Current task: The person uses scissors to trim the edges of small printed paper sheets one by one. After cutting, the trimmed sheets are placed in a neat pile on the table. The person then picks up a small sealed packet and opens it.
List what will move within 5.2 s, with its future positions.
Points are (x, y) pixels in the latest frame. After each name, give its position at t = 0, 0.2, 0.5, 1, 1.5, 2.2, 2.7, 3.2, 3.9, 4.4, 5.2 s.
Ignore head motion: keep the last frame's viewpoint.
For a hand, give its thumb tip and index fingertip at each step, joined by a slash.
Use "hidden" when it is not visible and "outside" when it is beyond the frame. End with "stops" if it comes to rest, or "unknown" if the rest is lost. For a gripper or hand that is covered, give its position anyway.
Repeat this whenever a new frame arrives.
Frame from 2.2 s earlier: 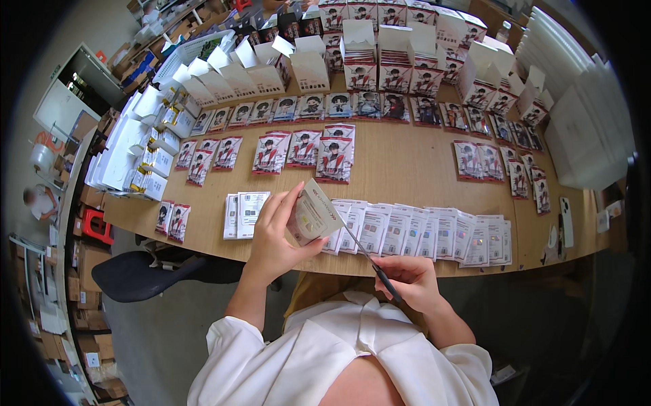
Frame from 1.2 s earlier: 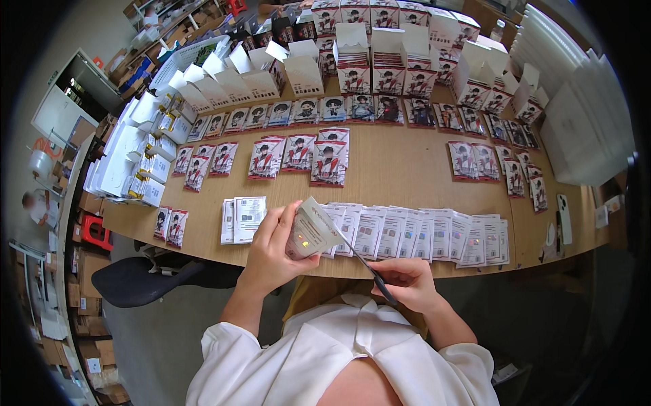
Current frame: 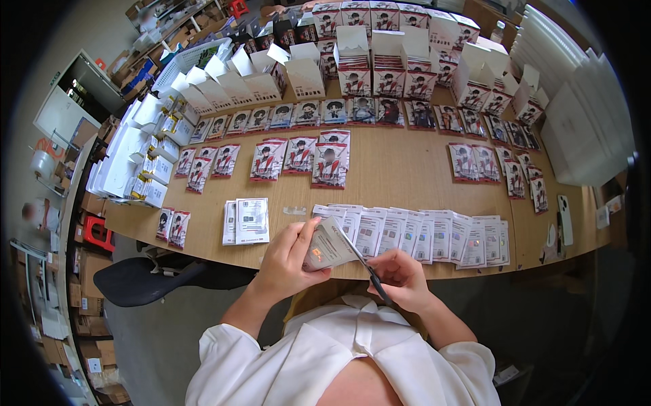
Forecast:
black-handled scissors: (370, 272) (370, 271) (370, 271) (369, 271) (398, 252) (395, 252) (393, 253) (371, 269) (370, 269) (370, 270) (365, 274)
white printed card packet: (329, 246) (329, 245) (330, 248) (326, 249) (283, 220) (298, 220) stops
white printed card packet: (252, 220) (252, 220) (252, 220) (252, 220) (252, 220) (253, 220) (274, 211) (310, 217) (306, 218) (304, 220) (302, 226)
left hand: (321, 266)/(316, 220) (325, 266)/(319, 219) (324, 268)/(321, 223) (326, 272)/(322, 226) (310, 237)/(282, 208) (262, 221)/(234, 198) (266, 214)/(255, 201) (299, 221)/(299, 212) (303, 224)/(298, 210) (302, 225)/(295, 209) (311, 242)/(289, 213)
right hand: (373, 286)/(371, 265) (375, 286)/(380, 256) (375, 285)/(385, 249) (372, 284)/(383, 248) (398, 270)/(416, 236) (392, 267)/(407, 237) (390, 266)/(404, 239) (378, 286)/(375, 268) (382, 286)/(376, 273) (379, 287)/(375, 274) (369, 290)/(368, 273)

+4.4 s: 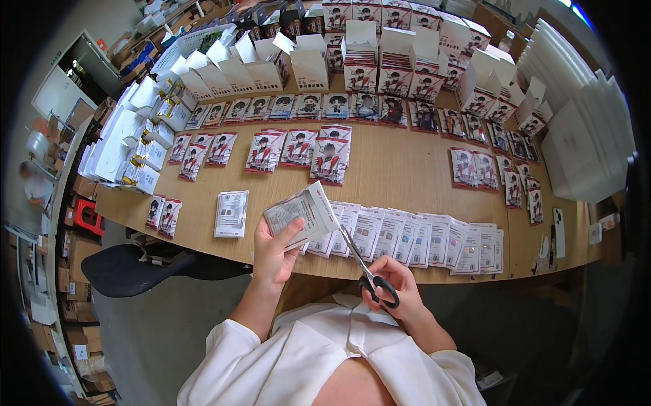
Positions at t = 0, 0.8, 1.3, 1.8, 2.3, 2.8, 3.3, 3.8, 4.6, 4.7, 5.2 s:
white printed card packet: (301, 216) (299, 222) (307, 232) (316, 241) (315, 240) (326, 242) (327, 240) (328, 248) (312, 233) (289, 207) (300, 239)
left hand: (299, 221)/(291, 204) (307, 239)/(286, 208) (317, 249)/(291, 218) (324, 258)/(300, 223) (326, 258)/(296, 218) (323, 257)/(319, 212) (324, 255)/(316, 215) (325, 266)/(321, 221) (301, 238)/(303, 214) (283, 222)/(275, 194) (315, 251)/(291, 208)
right hand: (375, 289)/(371, 275) (363, 291)/(363, 274) (363, 287)/(361, 269) (364, 284)/(363, 266) (364, 282)/(365, 264) (366, 284)/(364, 260) (365, 285)/(361, 266) (365, 293)/(363, 271) (369, 294)/(366, 276) (372, 296)/(369, 275) (369, 300)/(360, 273)

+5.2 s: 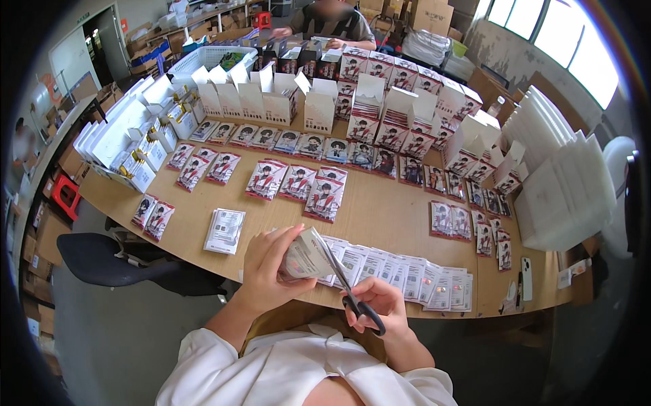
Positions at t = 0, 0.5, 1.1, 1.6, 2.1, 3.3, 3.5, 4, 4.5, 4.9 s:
black-handled scissors: (351, 295) (354, 299) (348, 304) (350, 310) (345, 311) (338, 312) (338, 312) (344, 315) (353, 315) (353, 298)
white printed card packet: (307, 257) (302, 267) (307, 271) (307, 278) (303, 280) (298, 283) (296, 284) (300, 283) (249, 231) (269, 246)
left hand: (310, 273)/(300, 230) (309, 281)/(301, 244) (312, 288)/(305, 252) (312, 295)/(306, 257) (307, 296)/(303, 260) (301, 299)/(304, 262) (302, 303)/(305, 264) (302, 301)/(302, 267) (264, 242)/(249, 212) (286, 259)/(261, 233)
right hand: (357, 318)/(350, 294) (362, 321)/(354, 299) (349, 325)/(349, 298) (352, 327)/(349, 303) (347, 321)/(347, 301) (340, 326)/(340, 305) (342, 325)/(343, 306) (344, 331)/(344, 311) (359, 334)/(354, 314) (352, 316)/(354, 298)

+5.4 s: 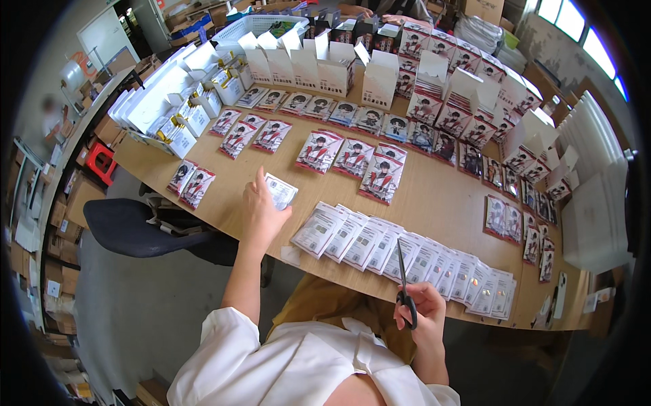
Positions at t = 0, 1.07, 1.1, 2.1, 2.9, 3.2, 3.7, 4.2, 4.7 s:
black-handled scissors: (404, 290) (399, 299) (399, 299) (396, 305) (391, 306) (391, 306) (391, 301) (390, 300) (415, 288)
white printed card packet: (277, 192) (366, 236) (366, 236) (370, 243) (366, 254) (364, 256) (367, 265) (369, 272) (339, 230)
left hand: (285, 199)/(263, 171) (334, 237)/(332, 217) (335, 237)/(332, 216) (348, 265)/(342, 210) (344, 273)/(346, 224) (344, 276)/(348, 228) (347, 285)/(354, 238) (348, 290)/(359, 245) (348, 255)/(319, 206)
right hand: (401, 307)/(406, 290) (402, 320)/(397, 299) (402, 320)/(397, 299) (395, 322)/(397, 301) (389, 325)/(392, 302) (388, 324)/(392, 303) (387, 320)/(391, 301) (387, 317)/(392, 297) (406, 306)/(415, 288)

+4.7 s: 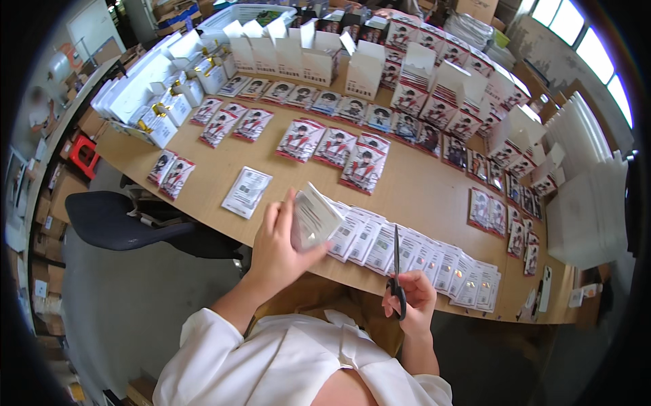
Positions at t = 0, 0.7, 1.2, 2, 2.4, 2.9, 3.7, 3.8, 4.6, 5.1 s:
black-handled scissors: (397, 279) (392, 280) (375, 286) (365, 294) (368, 295) (364, 296) (374, 297) (368, 297) stops
white printed card packet: (315, 218) (289, 204) stops
white printed card packet: (247, 192) (250, 191) (243, 179) (311, 223) (308, 222) (305, 223) (313, 228) (306, 227) (322, 231) (322, 237)
left hand: (327, 245)/(297, 195) (257, 192)/(237, 163) (222, 192)/(220, 181) (304, 230)/(297, 202) (306, 233)/(288, 199) (303, 236)/(284, 200) (304, 238)/(295, 207) (304, 239)/(281, 203) (329, 255)/(310, 194) (317, 258)/(313, 206)
right hand: (389, 297)/(397, 279) (385, 296)/(393, 277) (369, 302)/(374, 284) (367, 315)/(364, 291) (373, 313)/(366, 292) (363, 312)/(365, 289) (390, 314)/(374, 297) (372, 318)/(368, 297) (363, 314)/(364, 291) (365, 311)/(365, 290)

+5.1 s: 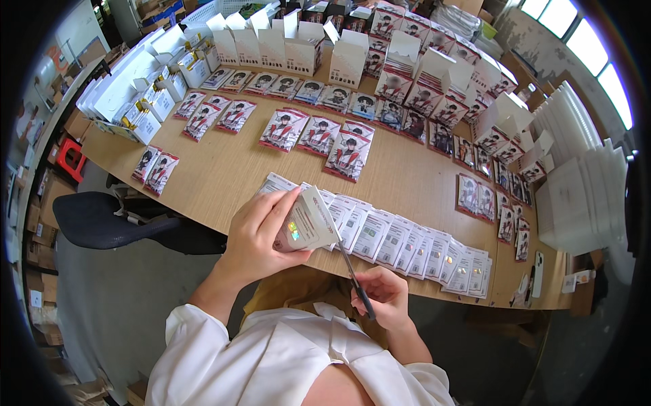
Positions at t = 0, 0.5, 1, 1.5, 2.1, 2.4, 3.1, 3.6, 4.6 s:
black-handled scissors: (356, 284) (356, 282) (356, 283) (350, 285) (348, 286) (349, 285) (349, 286) (348, 286) (372, 282)
white printed card packet: (307, 222) (308, 228) (309, 234) (313, 245) (317, 253) (318, 255) (317, 258) (317, 260) (303, 246)
left hand: (304, 247)/(299, 192) (302, 249)/(304, 198) (302, 255)/(306, 205) (303, 263)/(309, 215) (306, 270)/(313, 223) (309, 272)/(314, 226) (310, 276)/(314, 230) (307, 275)/(314, 232) (301, 263)/(293, 216)
right hand: (355, 300)/(355, 278) (357, 300)/(357, 280) (356, 298)/(356, 280) (350, 301)/(350, 282) (349, 300)/(348, 282) (349, 300)/(348, 282) (346, 299)/(347, 280) (344, 300)/(346, 282) (366, 302)/(373, 281)

